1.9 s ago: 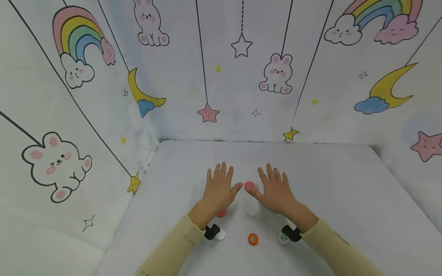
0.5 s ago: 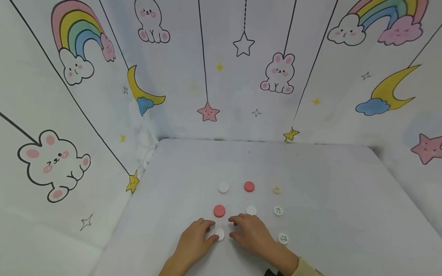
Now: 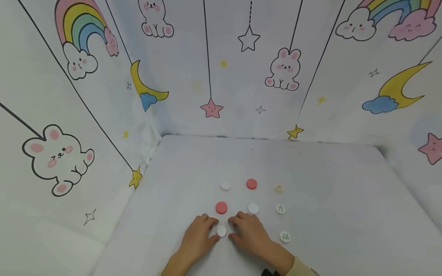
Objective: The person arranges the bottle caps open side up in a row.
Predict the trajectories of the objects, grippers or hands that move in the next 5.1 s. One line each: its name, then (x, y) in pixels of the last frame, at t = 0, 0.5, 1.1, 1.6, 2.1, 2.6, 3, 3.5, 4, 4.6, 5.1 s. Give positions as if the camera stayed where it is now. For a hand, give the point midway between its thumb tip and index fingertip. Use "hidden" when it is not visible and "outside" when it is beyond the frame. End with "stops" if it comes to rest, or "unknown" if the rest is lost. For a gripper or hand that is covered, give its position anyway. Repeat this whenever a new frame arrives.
plain white bottle cap: (221, 231) (221, 229) (220, 227) (221, 222) (220, 219) (218, 220) (219, 219) (218, 227) (218, 229) (218, 231) hidden
left hand: (219, 232) (220, 232) (220, 229) (221, 225) (221, 221) (218, 218) (217, 221) (217, 230) (218, 233) (218, 231) (229, 226)
right hand: (231, 230) (227, 231) (224, 228) (224, 225) (222, 220) (219, 221) (222, 221) (220, 229) (221, 232) (222, 232) (243, 227)

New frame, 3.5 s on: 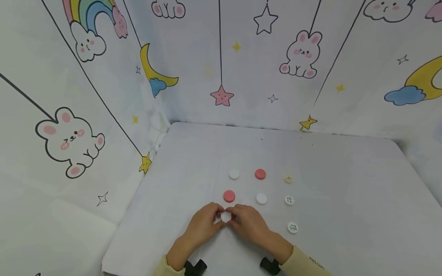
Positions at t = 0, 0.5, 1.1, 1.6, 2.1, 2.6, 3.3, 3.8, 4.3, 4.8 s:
left hand: (225, 220) (226, 223) (226, 221) (237, 217) (250, 219) (258, 222) (262, 227) (262, 227) (264, 226) (265, 222)
right hand: (228, 219) (229, 222) (230, 222) (251, 219) (265, 221) (272, 226) (268, 229) (266, 228) (268, 227) (268, 223)

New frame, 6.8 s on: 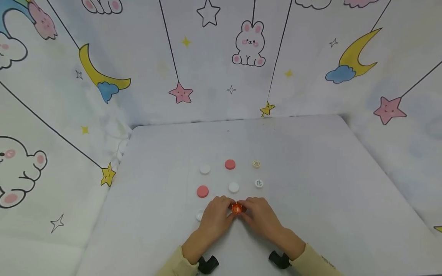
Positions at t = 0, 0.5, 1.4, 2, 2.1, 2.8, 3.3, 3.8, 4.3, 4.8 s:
left hand: (237, 211) (237, 213) (238, 211) (250, 207) (253, 208) (263, 209) (264, 209) stops
right hand: (239, 212) (238, 213) (241, 212) (261, 207) (264, 207) (271, 211) stops

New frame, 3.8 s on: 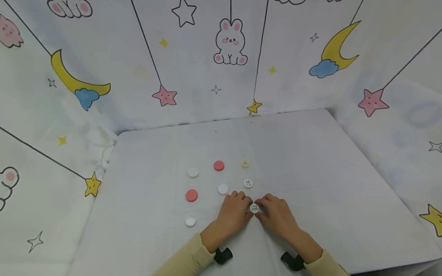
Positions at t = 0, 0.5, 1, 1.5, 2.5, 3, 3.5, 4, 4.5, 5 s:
white bottle cap with green print: (254, 208) (254, 208) (254, 206) (254, 200) (257, 198) (257, 200) (255, 203) (255, 206) stops
left hand: (253, 209) (253, 209) (254, 207) (254, 203) (257, 199) (255, 199) (254, 204) (255, 206) stops
right hand: (258, 211) (257, 211) (257, 208) (258, 202) (259, 201) (258, 202) (257, 205) (257, 208) stops

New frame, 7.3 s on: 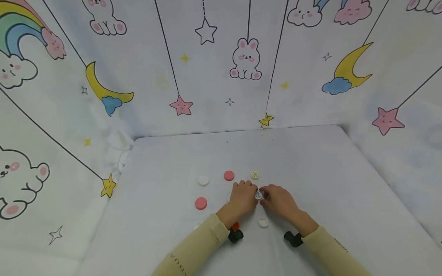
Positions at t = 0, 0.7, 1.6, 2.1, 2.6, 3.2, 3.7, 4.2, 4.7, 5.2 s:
white bottle cap with green print: (259, 195) (258, 195) (260, 190) (261, 185) (261, 186) (261, 186) (262, 188) (260, 191) (259, 193) (259, 195)
left hand: (257, 197) (258, 196) (261, 190) (260, 184) (260, 184) (261, 186) (261, 188) (259, 192) stops
right hand: (262, 197) (260, 197) (263, 191) (263, 187) (263, 187) (264, 187) (264, 189) (262, 193) (262, 195) (262, 197)

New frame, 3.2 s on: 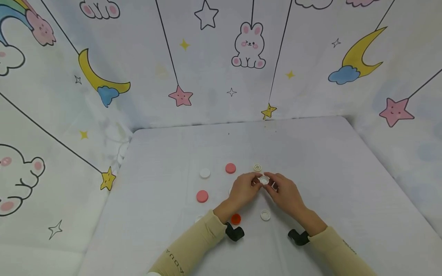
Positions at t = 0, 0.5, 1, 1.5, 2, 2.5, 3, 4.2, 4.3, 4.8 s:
white bottle cap with green print: (264, 180) (265, 182) (262, 185) (261, 187) (261, 189) (262, 189) (261, 189) hidden hidden hidden
left hand: (263, 180) (263, 182) (261, 186) (261, 188) (261, 189) (261, 190) (261, 188) (236, 189) (235, 190) (231, 193)
right hand: (266, 181) (267, 183) (265, 187) (264, 189) (264, 191) (264, 191) (265, 190) (242, 193) (241, 193) (238, 195)

